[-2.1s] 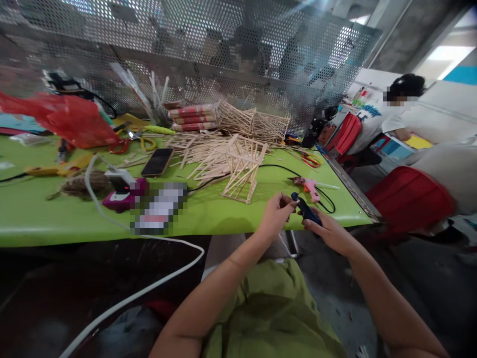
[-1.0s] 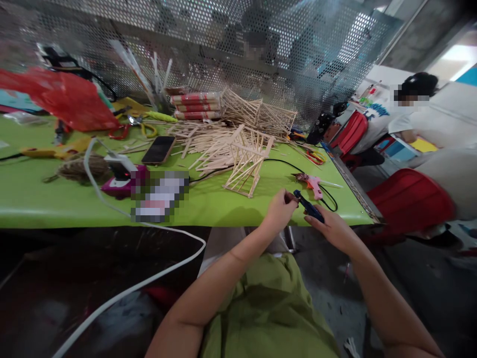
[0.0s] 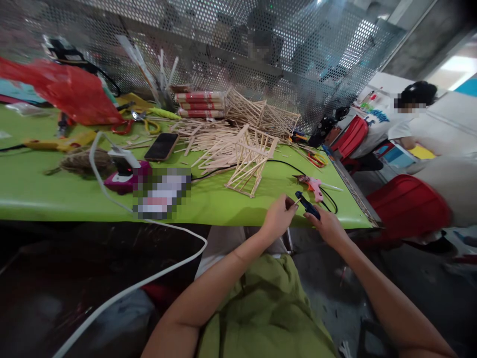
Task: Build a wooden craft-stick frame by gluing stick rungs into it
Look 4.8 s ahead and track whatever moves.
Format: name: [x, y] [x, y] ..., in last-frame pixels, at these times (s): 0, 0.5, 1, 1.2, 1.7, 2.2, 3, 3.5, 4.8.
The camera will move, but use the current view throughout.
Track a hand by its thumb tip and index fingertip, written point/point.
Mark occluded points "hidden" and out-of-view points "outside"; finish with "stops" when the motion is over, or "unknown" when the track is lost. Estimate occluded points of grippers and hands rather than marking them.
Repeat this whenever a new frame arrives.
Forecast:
blue-handled cutters: [309, 206] [309, 208] [311, 215] stops
right hand: [303, 211]/[305, 211] [304, 218]/[305, 219] [308, 224]/[304, 223] [310, 225]/[305, 225] [304, 220]/[305, 218] [303, 221]/[306, 223] [306, 224]/[305, 224] [307, 225]/[306, 227] [305, 225]/[305, 222]

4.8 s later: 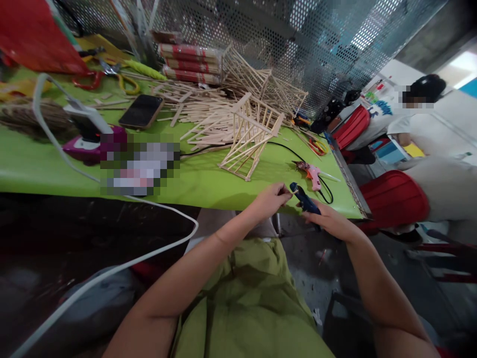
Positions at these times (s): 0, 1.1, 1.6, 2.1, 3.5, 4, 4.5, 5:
blue-handled cutters: [306, 202] [308, 202] [308, 200] [307, 199] [304, 195] stops
right hand: [301, 213]/[300, 210] [303, 212]/[301, 210] [303, 211]/[302, 211] [302, 207]/[305, 210] [307, 195]/[304, 207] [309, 190]/[306, 206] [307, 191]/[305, 206] [311, 188]/[305, 205]

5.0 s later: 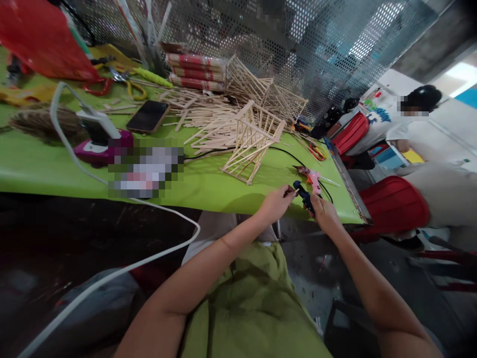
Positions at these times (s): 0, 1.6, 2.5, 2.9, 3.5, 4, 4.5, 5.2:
blue-handled cutters: [305, 197] hidden [294, 141] stops
thin wooden stick: [293, 193] [234, 143] [284, 170] [292, 162] [269, 166] [266, 169] [266, 170] [266, 165]
craft-stick frame with rungs: [253, 141] [253, 141] [255, 146] [265, 151] stops
left hand: [295, 193]/[294, 198] [236, 136]/[243, 146] [225, 169]/[228, 164] [240, 179]/[244, 179] [240, 177]/[243, 178] [253, 185]/[255, 186] [256, 182]/[257, 184] [253, 186]/[255, 187]

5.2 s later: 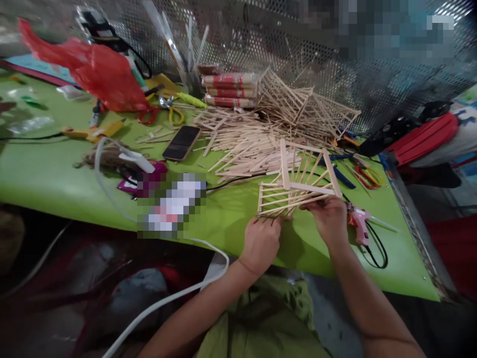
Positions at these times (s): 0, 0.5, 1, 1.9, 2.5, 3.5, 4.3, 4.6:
blue-handled cutters: [340, 168] [340, 168] [340, 168] [340, 168] [340, 168] [334, 161] [403, 229] [409, 229]
thin wooden stick: [294, 206] [295, 206] [297, 206] [297, 207] [297, 207] [336, 230] [372, 235] [362, 222]
left hand: [277, 224]/[279, 224] [277, 226]/[281, 222] [276, 227]/[282, 222] [277, 229]/[282, 223] [278, 229]/[283, 222] [306, 236]/[313, 241] [347, 230]/[360, 224] [346, 231]/[350, 226]
right hand: [304, 201]/[305, 202] [304, 202]/[304, 201] [305, 201]/[305, 198] [305, 199]/[307, 200] [309, 200]/[313, 202] [338, 172]/[337, 169] [380, 244]/[373, 227] [394, 238]/[372, 216]

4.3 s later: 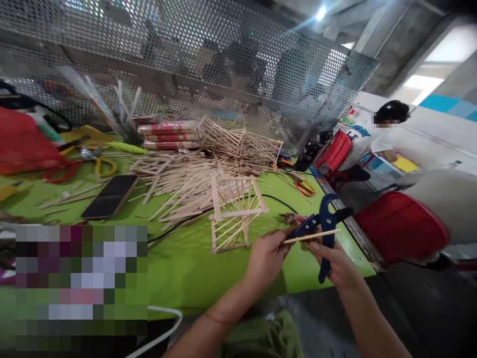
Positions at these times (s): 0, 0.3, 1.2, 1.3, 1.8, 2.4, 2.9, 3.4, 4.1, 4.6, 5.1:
blue-handled cutters: [322, 225] [325, 223] [322, 224] [323, 224] [320, 223] [316, 222] [308, 219] [312, 208] [271, 181] [270, 188] [270, 188]
thin wooden stick: [307, 237] [299, 228] [293, 225] [294, 225] [292, 225] [288, 226] [284, 226] [283, 228] [271, 244] [280, 237] [269, 213]
left hand: [291, 239]/[298, 230] [288, 240]/[293, 235] [275, 240]/[279, 242] [276, 240]/[279, 243] [274, 240]/[277, 242] [273, 241]/[275, 242] [272, 240]/[273, 243] [272, 240]/[275, 245] [252, 253]/[257, 262] [262, 250]/[270, 254] [214, 254]/[219, 253]
right hand: [310, 242]/[306, 230] [316, 234]/[303, 221] [315, 233]/[311, 231] [314, 233]/[311, 232] [313, 233]/[311, 234] [311, 231]/[312, 236] [308, 225]/[311, 236] [311, 212]/[311, 223] [268, 184]/[272, 174] [269, 249]/[264, 243] [260, 224]/[260, 224]

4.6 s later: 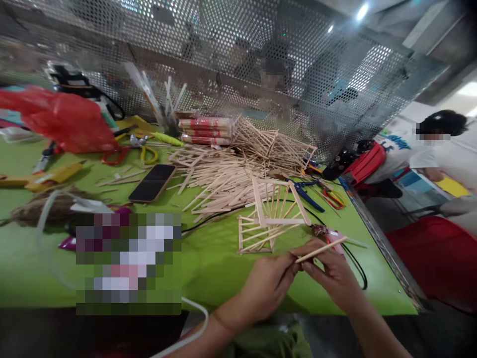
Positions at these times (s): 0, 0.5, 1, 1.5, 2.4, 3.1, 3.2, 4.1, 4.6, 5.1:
thin wooden stick: [317, 252] [303, 223] [274, 236] [273, 236] [273, 234] [272, 234] stops
left hand: [295, 262]/[301, 267] [243, 255]/[246, 255] [238, 194]/[242, 195] [279, 177]/[282, 182] [286, 191]/[291, 192] [282, 190]/[290, 194] [283, 190]/[292, 194] [284, 189]/[287, 193] [282, 190]/[285, 196] [282, 189]/[289, 192]
right hand: [305, 264]/[297, 255] [293, 233]/[291, 233] [281, 230]/[281, 235] [282, 232]/[281, 238] [277, 230]/[277, 229] [276, 230]/[279, 230] [276, 230]/[281, 232] [276, 231]/[274, 233] stops

